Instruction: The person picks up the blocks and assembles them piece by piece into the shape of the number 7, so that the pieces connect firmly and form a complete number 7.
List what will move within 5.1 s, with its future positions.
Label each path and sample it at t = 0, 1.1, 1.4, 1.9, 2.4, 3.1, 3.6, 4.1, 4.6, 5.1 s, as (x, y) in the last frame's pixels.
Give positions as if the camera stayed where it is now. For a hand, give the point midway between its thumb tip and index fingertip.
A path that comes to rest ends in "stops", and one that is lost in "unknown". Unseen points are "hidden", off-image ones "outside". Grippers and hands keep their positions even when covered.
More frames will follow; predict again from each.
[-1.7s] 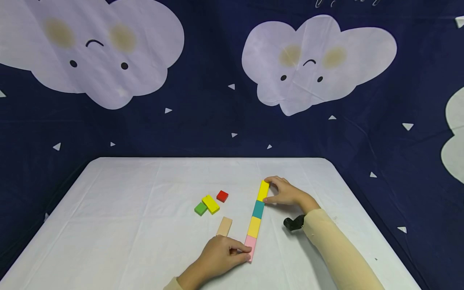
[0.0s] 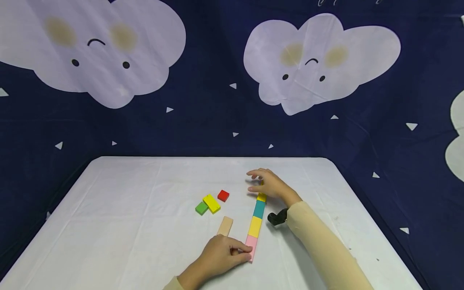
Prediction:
small red block: (223, 196) (223, 196) (223, 196) (224, 195) (225, 195) (227, 196) (231, 192) (243, 180) (258, 173) (265, 173)
right hand: (248, 182) (226, 193) (226, 196) (222, 198) (226, 197) (227, 197) (231, 194) (242, 180) (258, 174) (265, 173)

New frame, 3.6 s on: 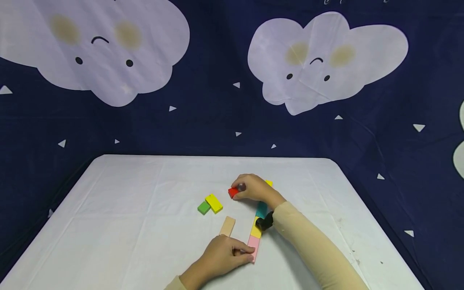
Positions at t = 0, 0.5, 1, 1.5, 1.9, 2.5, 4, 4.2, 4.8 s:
small red block: (233, 193) (246, 180) (261, 174) (268, 173) stops
right hand: (233, 194) (245, 180) (261, 174) (268, 173) (269, 175) (269, 176) (241, 178) (228, 186) (212, 204)

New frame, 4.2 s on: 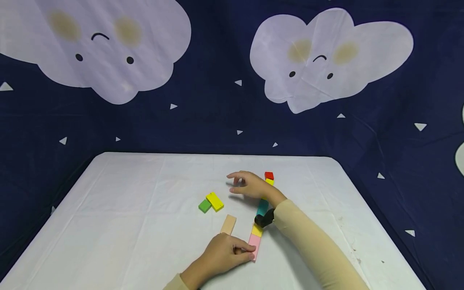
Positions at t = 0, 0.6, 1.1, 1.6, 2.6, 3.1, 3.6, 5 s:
bright yellow rectangular block: (215, 201) (215, 200) (218, 200) (220, 198) (252, 176) (256, 174) stops
right hand: (229, 185) (214, 202) (218, 201) (219, 199) (251, 176) (257, 174) (257, 175) (245, 181)

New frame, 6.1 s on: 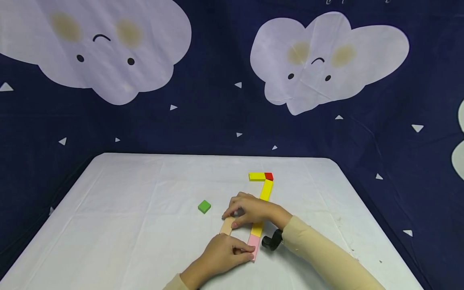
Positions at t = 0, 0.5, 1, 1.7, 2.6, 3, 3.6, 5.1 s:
plain wooden rectangular block: (228, 226) (229, 215) (230, 211) (232, 189) (238, 177) (238, 177) stops
right hand: (228, 225) (232, 215) (232, 213) (235, 188) (241, 178) (243, 178) (244, 178) (209, 193)

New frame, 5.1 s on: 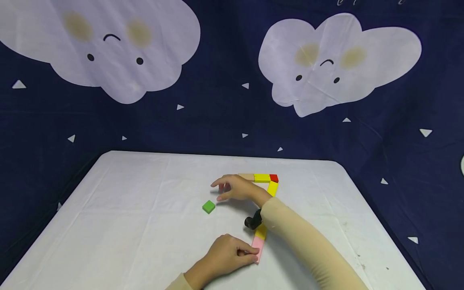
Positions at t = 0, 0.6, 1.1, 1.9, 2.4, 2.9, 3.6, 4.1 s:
small green block: (209, 207) (209, 207) (209, 207) (221, 186) (231, 178) (233, 177) stops
right hand: (215, 194) (210, 203) (210, 207) (221, 186) (230, 179) (233, 178) stops

